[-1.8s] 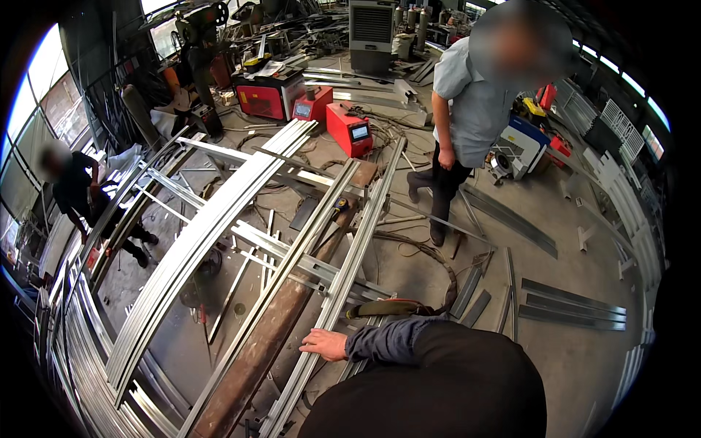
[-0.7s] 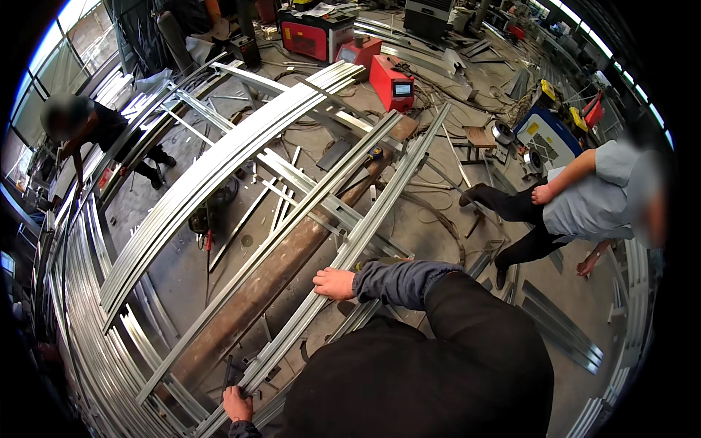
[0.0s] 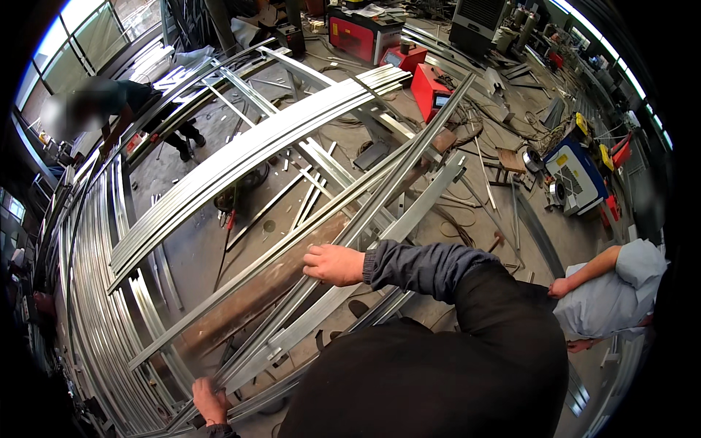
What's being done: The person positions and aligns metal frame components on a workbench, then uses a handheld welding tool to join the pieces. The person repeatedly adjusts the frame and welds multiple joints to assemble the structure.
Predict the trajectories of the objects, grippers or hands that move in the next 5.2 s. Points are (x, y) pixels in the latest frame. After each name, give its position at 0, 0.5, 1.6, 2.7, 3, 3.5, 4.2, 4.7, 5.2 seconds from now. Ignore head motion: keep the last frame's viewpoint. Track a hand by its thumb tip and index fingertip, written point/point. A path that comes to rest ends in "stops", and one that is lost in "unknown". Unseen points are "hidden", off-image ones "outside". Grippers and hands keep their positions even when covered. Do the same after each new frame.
galvanized steel channel: (307, 287) (226, 251) (182, 242) (152, 187) stops
thin square metal tube: (283, 250) (283, 250) (283, 250) (206, 283) (205, 292) (228, 283) (210, 293) (199, 329) (211, 418)
left hand: (223, 393)/(213, 382) (193, 387)/(186, 377) (166, 288)/(153, 279) (242, 284)/(236, 291) (242, 282)/(237, 291) (242, 274)/(238, 280) (224, 355)/(212, 352) (176, 381)/(171, 395) (170, 432)/(174, 433)
right hand: (322, 276)/(313, 271) (236, 245)/(228, 242) (227, 195)/(218, 188) (205, 177)/(204, 169) (251, 234)/(245, 227) (294, 254)/(288, 242) (268, 244)/(273, 237) (312, 250)/(320, 237) (395, 210)/(394, 200)

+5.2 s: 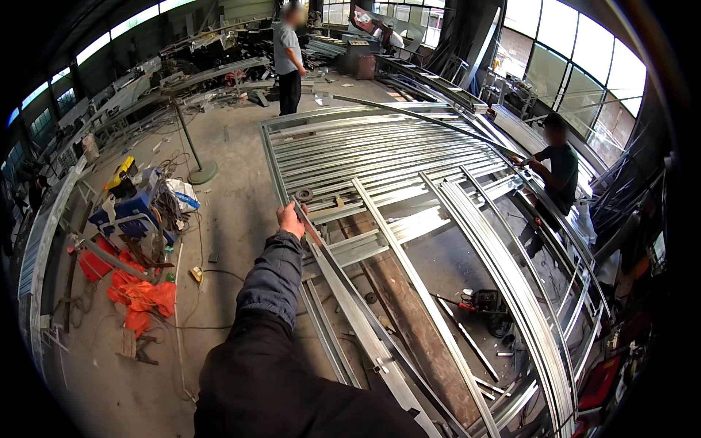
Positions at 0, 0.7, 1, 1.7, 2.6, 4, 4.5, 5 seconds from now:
thin square metal tube: (378, 326) (363, 330) (366, 331) (368, 329) (371, 340) (379, 355) (388, 367) (388, 381)
left hand: (290, 201)/(285, 201) (272, 198)/(270, 194) (279, 198)/(274, 193) (284, 197)/(286, 198) (302, 210)/(297, 206) (333, 274)/(329, 275) (327, 272)/(328, 275) (319, 267)/(314, 274)

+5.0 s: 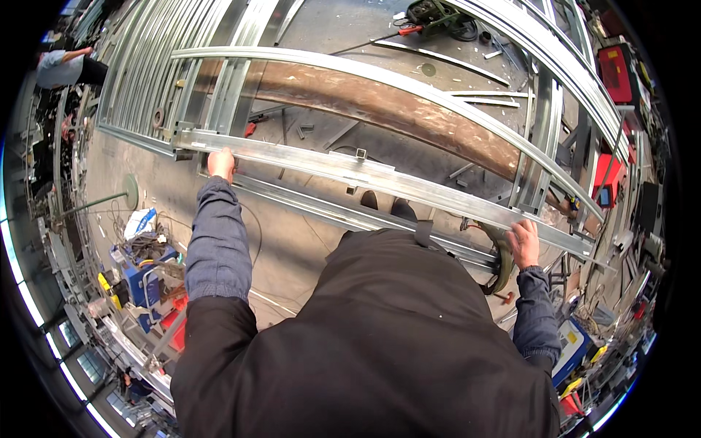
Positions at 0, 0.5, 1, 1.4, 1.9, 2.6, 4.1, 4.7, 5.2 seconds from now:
thin square metal tube: (389, 177) (425, 189) (390, 175) (382, 171) (416, 183) (474, 204) (477, 224) (475, 222) (477, 227)
thin square metal tube: hidden hidden hidden hidden (604, 204) (604, 204) (596, 191) (596, 191) (588, 206)
left hand: (226, 147)/(230, 156) (220, 148)/(223, 150) (235, 145)/(238, 150) (233, 149)/(237, 152) (254, 147)/(244, 141) (420, 212)/(438, 177) (396, 196)/(412, 179) (389, 191)/(405, 177) (389, 206)/(404, 196)
right hand: (510, 235)/(513, 227) (495, 232)/(500, 225) (506, 235)/(508, 225) (505, 233)/(506, 225) (494, 251)/(502, 244) (540, 188)/(541, 183) (599, 171)/(596, 170) (599, 170)/(597, 168) (563, 208)/(565, 208)

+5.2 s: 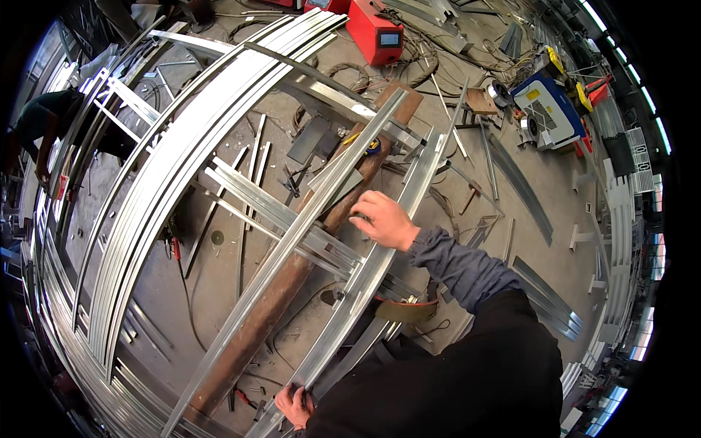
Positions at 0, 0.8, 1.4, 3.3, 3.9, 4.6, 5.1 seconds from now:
thin square metal tube: (361, 298) (358, 297) (352, 299) (285, 396) stops
thin square metal tube: (378, 112) (378, 112) (378, 112) (334, 57) (326, 53) (381, 160) (381, 160)
left hand: (307, 395)/(301, 387) (307, 389)/(303, 385) (296, 383)/(291, 380) (214, 367)/(202, 381) (277, 379)/(255, 374) outside (359, 399)/(344, 387)
right hand: (354, 220)/(356, 212) (399, 211)/(407, 198) (386, 200)/(395, 187) (333, 68)/(333, 58) (302, 94)/(298, 78) (388, 339)/(381, 332) (386, 335)/(375, 331)

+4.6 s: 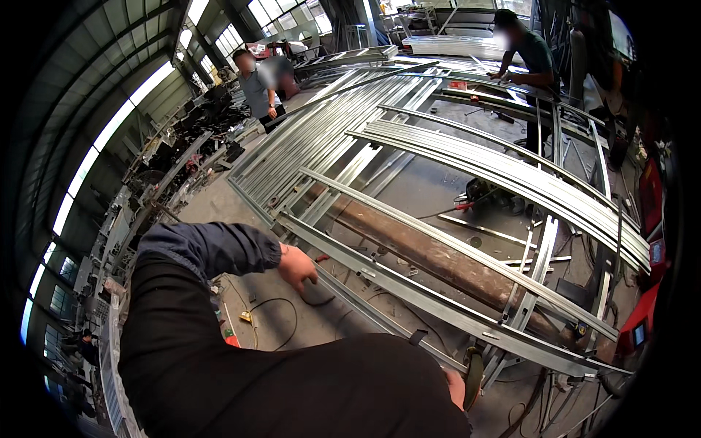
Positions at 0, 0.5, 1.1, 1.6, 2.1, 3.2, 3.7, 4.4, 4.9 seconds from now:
thin square metal tube: (613, 279) (613, 279) (613, 279) (613, 279) (613, 279) (594, 292) (616, 323) hidden hidden
left hand: (309, 288)/(323, 279) (398, 340)/(410, 330) (398, 359)/(405, 357) (390, 342)/(403, 340) (408, 348)/(424, 343) (427, 371)/(438, 351) (425, 368)/(434, 346) (419, 369)/(428, 347) (436, 365)/(449, 344)
right hand: (444, 371)/(447, 367) (446, 371)/(449, 363) (379, 336)/(384, 321) (413, 361)/(416, 370) (427, 436)/outside (542, 416)/(545, 416) (557, 419)/(557, 423) unknown

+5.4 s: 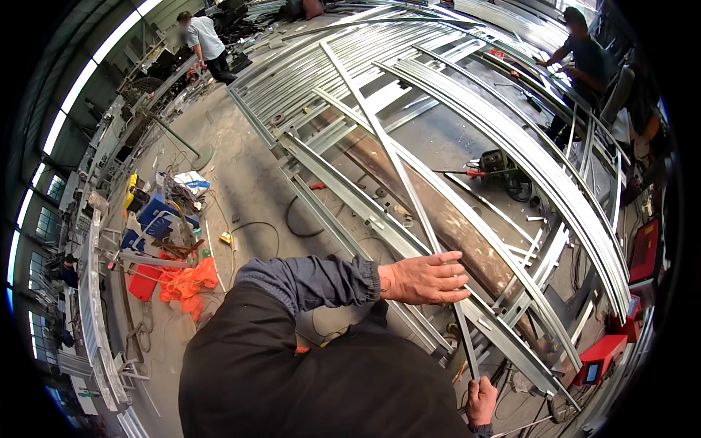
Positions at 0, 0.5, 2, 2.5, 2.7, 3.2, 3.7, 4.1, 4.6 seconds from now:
thin square metal tube: (429, 232) (404, 250) (417, 252) (427, 236) (426, 258) (422, 255) (420, 254) (419, 252) (440, 268)
left hand: (448, 296)/(468, 293) (404, 254)/(394, 242) (395, 234)/(406, 229) (399, 211)/(409, 206) (398, 236)/(405, 231) (393, 238)/(398, 235) (393, 236)/(395, 233) (392, 239)/(394, 235) (381, 240)/(382, 238)
right hand: (474, 381)/(478, 393) (503, 360)/(504, 372) (494, 323)/(497, 335) (493, 320)/(498, 331) (490, 327)/(497, 335) (486, 318)/(495, 323) (483, 316)/(490, 320) (480, 317)/(486, 319) (464, 320)/(471, 320)

